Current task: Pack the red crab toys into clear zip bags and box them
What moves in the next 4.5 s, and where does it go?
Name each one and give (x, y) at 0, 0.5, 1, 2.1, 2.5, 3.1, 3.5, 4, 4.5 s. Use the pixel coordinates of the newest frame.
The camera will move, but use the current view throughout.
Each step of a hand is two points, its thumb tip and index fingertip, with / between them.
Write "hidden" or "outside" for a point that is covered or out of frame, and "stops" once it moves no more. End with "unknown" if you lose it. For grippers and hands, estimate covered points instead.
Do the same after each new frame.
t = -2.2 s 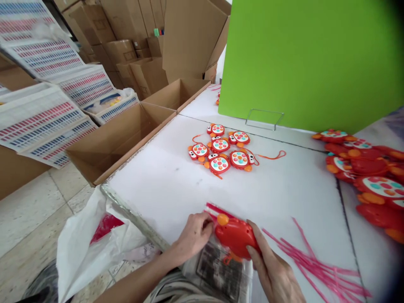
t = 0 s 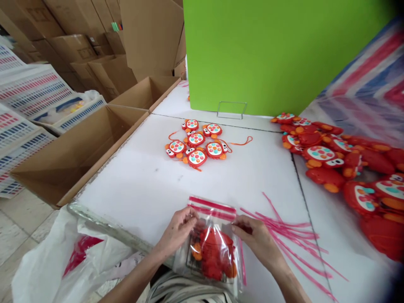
red crab toy: (214, 252) (210, 251) (98, 151) (126, 146) stops
clear zip bag: (212, 250) (208, 249) (96, 150) (125, 147) stops
red crab toy: (197, 158) (197, 158) (197, 158) (197, 158) (197, 158) (210, 175) (239, 223) (225, 211) (220, 220)
clear zip bag: hidden hidden (210, 233) (210, 233) (210, 233) (210, 233) (211, 241) (211, 244) (202, 243)
pink peel-off strip: (243, 261) (244, 249) hidden hidden hidden hidden hidden hidden hidden
left hand: (199, 217)/(197, 220) (195, 223)/(186, 225) (82, 152)/(79, 145) (270, 225)/(278, 215) (216, 232)/(219, 222) (218, 232)/(213, 233) (205, 233)/(211, 215) (211, 230)/(216, 230) (191, 209)/(193, 209)
right hand: (232, 224)/(232, 228) (260, 226)/(253, 221) (331, 249)/(321, 236) (347, 242)/(345, 230) (218, 179)/(213, 168) (214, 173)/(210, 173) (244, 222)/(244, 210) (233, 218)/(230, 206) (232, 231)/(234, 207)

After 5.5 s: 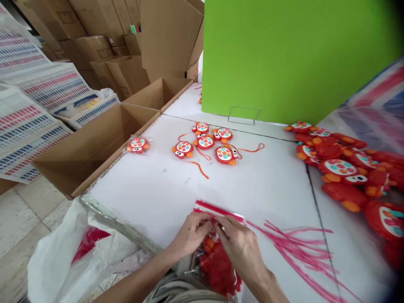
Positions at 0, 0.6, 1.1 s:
clear zip bag: (215, 256) (220, 259) (224, 260)
left hand: (214, 223)/(217, 230) (210, 220)/(210, 227) (212, 223)/(208, 227)
right hand: (220, 224)/(214, 224) (304, 258)/(306, 258) unknown

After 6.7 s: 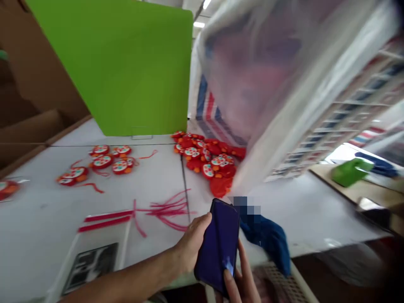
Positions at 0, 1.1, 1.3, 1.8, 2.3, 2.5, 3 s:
black smartphone: (218, 246) (121, 226) (122, 224) (138, 236) (145, 237) (150, 240) (157, 233)
left hand: (212, 212)/(219, 222) (114, 203)/(131, 205) (114, 201)/(130, 205) (133, 209)/(145, 214) (146, 211)/(157, 218) (151, 214)/(162, 221) (157, 210)/(167, 216)
right hand: (220, 262)/(231, 239) (117, 237)/(147, 213) (120, 232)/(148, 212) (156, 228)/(161, 223) (140, 240)/(164, 220) (153, 234)/(167, 224) (169, 228)/(170, 226)

